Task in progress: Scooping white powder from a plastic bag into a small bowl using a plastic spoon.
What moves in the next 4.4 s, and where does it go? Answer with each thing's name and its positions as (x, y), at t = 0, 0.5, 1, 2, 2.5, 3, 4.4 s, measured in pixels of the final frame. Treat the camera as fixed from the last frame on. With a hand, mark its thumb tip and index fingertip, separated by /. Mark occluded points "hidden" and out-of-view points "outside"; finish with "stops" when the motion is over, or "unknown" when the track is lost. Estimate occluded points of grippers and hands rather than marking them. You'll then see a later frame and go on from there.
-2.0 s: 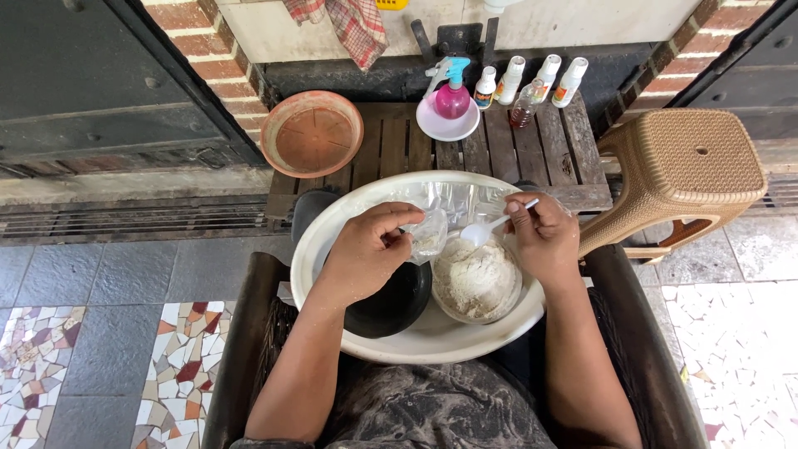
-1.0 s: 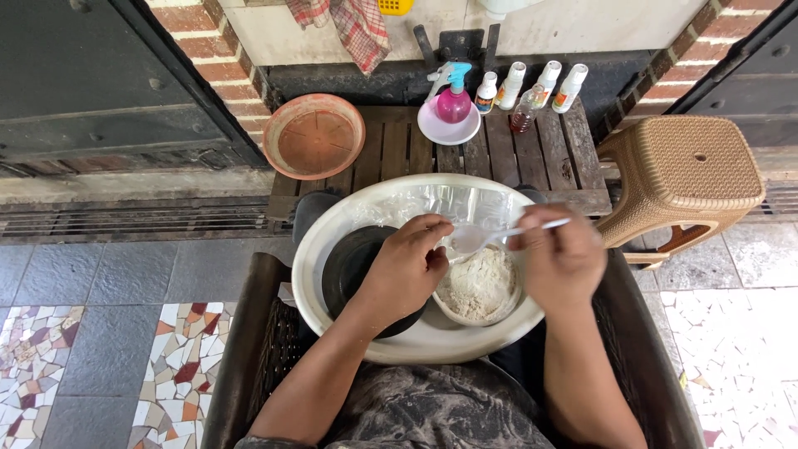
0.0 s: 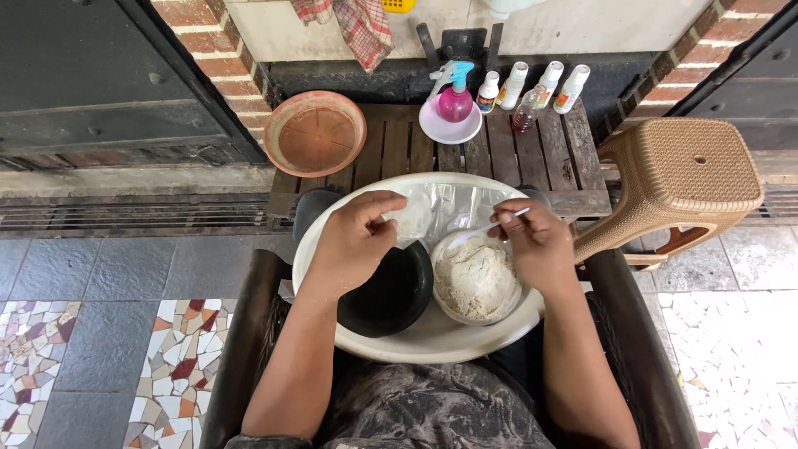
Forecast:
white plastic spoon: (489, 226) (479, 232) (489, 227) (497, 227) (492, 227) (502, 223) (526, 240)
small clear plastic bag: (409, 220) (421, 224) (423, 228) (428, 231) (431, 231) (434, 235) (447, 244)
left hand: (388, 226)/(404, 205) (399, 231)/(415, 210) (402, 233)/(416, 212) (405, 237)/(420, 217) (406, 236)/(422, 216) (411, 240)/(428, 220) (432, 244)/(443, 223)
right hand: (504, 215)/(498, 210) (486, 223)/(477, 223) (502, 215)/(492, 217) (507, 212)/(502, 212) (507, 210)/(502, 211) (524, 202)/(516, 204) (559, 238)/(547, 226)

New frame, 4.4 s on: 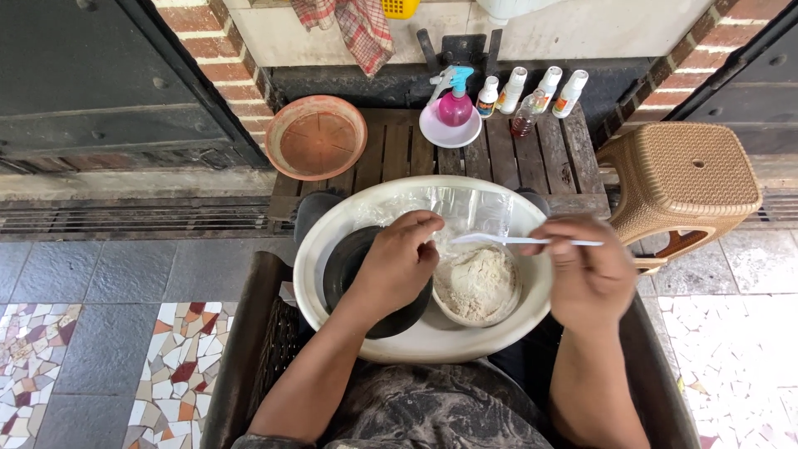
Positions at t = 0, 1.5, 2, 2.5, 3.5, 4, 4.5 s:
white plastic spoon: (524, 241) (492, 240) (484, 233) (486, 234) (459, 247) (477, 249) (497, 238)
small clear plastic bag: (446, 246) (429, 231) stops
left hand: (431, 245)/(442, 225) (406, 235)/(422, 213) stops
right hand: (555, 239)/(544, 227) (500, 231)/(493, 231) (494, 224)/(486, 223) (495, 224)/(488, 228) (456, 244)/(449, 241) (480, 246)/(470, 246) (511, 232)/(502, 228)

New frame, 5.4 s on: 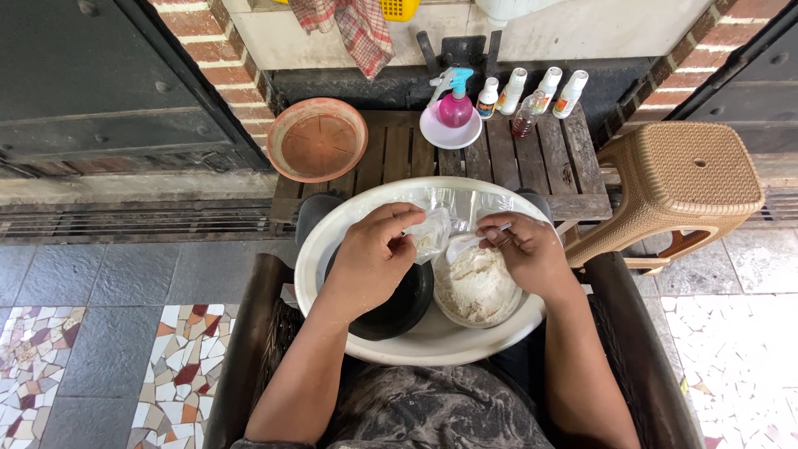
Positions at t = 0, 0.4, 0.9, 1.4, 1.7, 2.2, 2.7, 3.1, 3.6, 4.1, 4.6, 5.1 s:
white plastic spoon: (474, 239) (488, 237) (487, 244) (485, 241) (482, 244) (485, 251) (478, 242) (483, 252) (487, 246) (492, 240) stops
small clear plastic bag: (430, 234) (432, 234) (432, 235) (432, 235) (432, 236) (433, 235) (433, 236) (434, 236) (436, 237) (441, 233) (441, 229) (448, 230)
left hand: (406, 238)/(424, 216) (407, 238)/(425, 216) (408, 239)/(426, 218) (409, 240)/(426, 219) (409, 239)/(426, 219) (410, 241)/(427, 221) (410, 241)/(427, 221) (411, 241)/(428, 222) (412, 240)/(428, 223) (420, 241)/(435, 221) (418, 237)/(432, 215) (426, 238)/(441, 217)
right hand: (487, 233)/(478, 227) (501, 231)/(498, 239) (495, 240)/(489, 239) (495, 237)/(486, 235) (495, 246)/(488, 250) (497, 253)/(489, 252) (486, 242)/(478, 241) (491, 242)/(483, 240) (494, 227)/(488, 218) (505, 219)/(495, 209) (506, 214)/(496, 205) (501, 213)/(491, 205)

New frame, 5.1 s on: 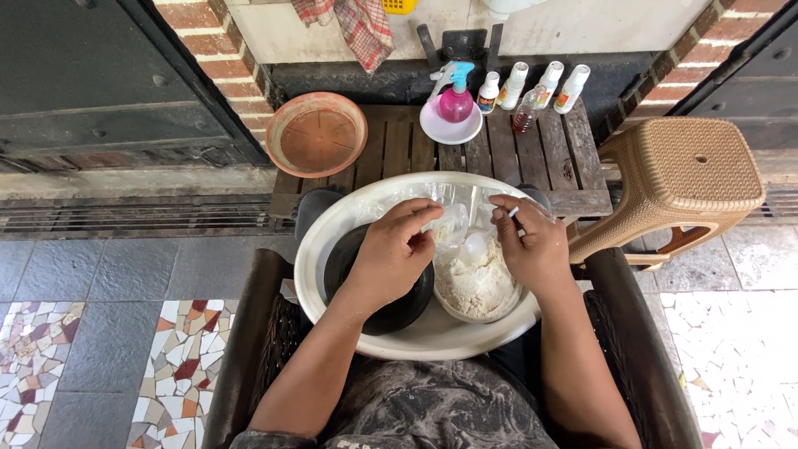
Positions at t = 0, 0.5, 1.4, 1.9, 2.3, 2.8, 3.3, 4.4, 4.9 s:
white plastic spoon: (490, 232) (486, 234) (493, 233) (502, 230) (511, 232) (532, 232) (535, 229) (527, 236) (485, 223)
small clear plastic bag: (449, 226) (445, 225) (445, 228) (446, 225) (446, 228) (451, 231) (455, 241) (457, 243) (433, 224)
left hand: (426, 234)/(442, 212) (422, 232)/(438, 210) (422, 233)/(438, 211) (422, 233)/(437, 210) (422, 234)/(438, 211) (429, 238)/(442, 217) (439, 243)/(452, 223) (438, 245)/(454, 227) (413, 232)/(427, 210)
right hand: (502, 209)/(492, 200) (497, 210)/(488, 203) (507, 209)/(497, 198) (524, 203)/(513, 193) (537, 201)/(526, 194) (569, 193)/(555, 185) (585, 196)/(573, 186) (570, 234)/(559, 213) (506, 214)/(498, 202)

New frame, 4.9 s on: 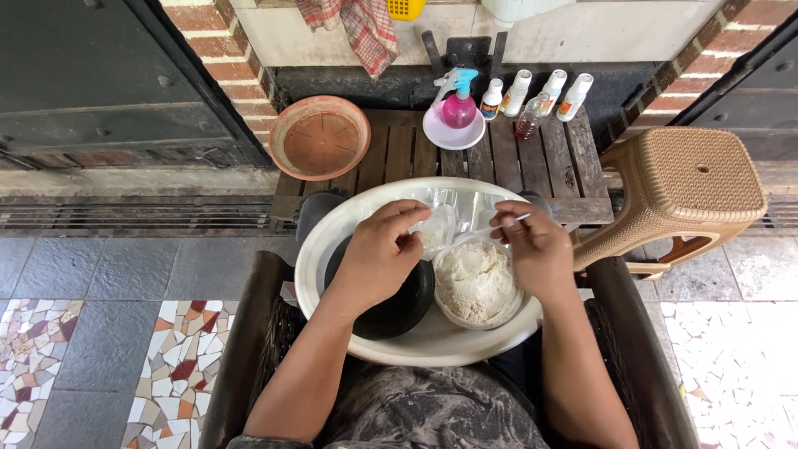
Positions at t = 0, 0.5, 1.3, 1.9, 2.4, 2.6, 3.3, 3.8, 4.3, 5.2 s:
white plastic spoon: (487, 229) (502, 231) (489, 245) (494, 235) (486, 245) (486, 249) (497, 237) (501, 236) (506, 232) (542, 243)
small clear plastic bag: (435, 229) (440, 232) (444, 235) (445, 235) (444, 234) (444, 235) (444, 235) (443, 235) (443, 236) (458, 253)
left hand: (416, 237)/(430, 215) (419, 240)/(435, 220) (421, 243)/(437, 224) (423, 243)/(438, 224) (422, 242)/(438, 222) (421, 243)/(437, 224) (421, 242)/(438, 222) (422, 243)/(437, 223) (421, 244)/(436, 224) (442, 254)/(455, 234)
right hand: (508, 221)/(500, 209) (517, 218)/(509, 207) (497, 236)/(493, 239) (499, 226)/(490, 225) (490, 238)/(484, 232) (491, 239)/(483, 235) (496, 223)/(492, 227) (502, 222)/(496, 227) (515, 216)/(507, 212) (578, 215)/(562, 208)

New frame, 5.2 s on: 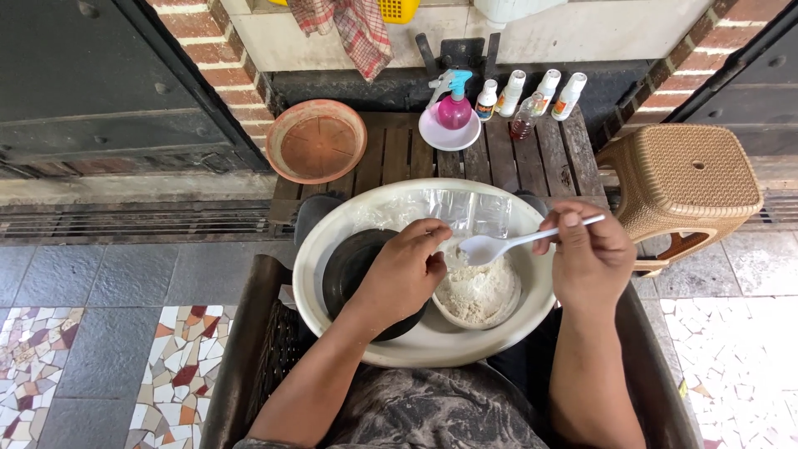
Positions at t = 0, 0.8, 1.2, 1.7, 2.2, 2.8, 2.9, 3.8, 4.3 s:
white plastic spoon: (527, 237) (499, 233) (501, 228) (527, 206) stops
small clear plastic bag: (454, 252) (406, 232) (409, 233) (415, 236) (413, 227) (419, 229) (415, 223) (435, 227) (430, 227)
left hand: (438, 253)/(450, 233) (384, 233)/(400, 214) (386, 234)/(402, 217) (392, 241)/(411, 220) (389, 223)/(399, 197) (418, 248)/(425, 219) (412, 242)/(409, 197) (413, 234)/(413, 235) (409, 226)/(405, 233)
right hand: (571, 212)/(556, 205) (516, 222)/(509, 212) (519, 209)/(518, 201) (529, 208)/(535, 185) (441, 229)/(439, 229) (435, 221)/(434, 224) (441, 219)/(437, 229) (459, 216)/(461, 220) (460, 212)/(466, 221)

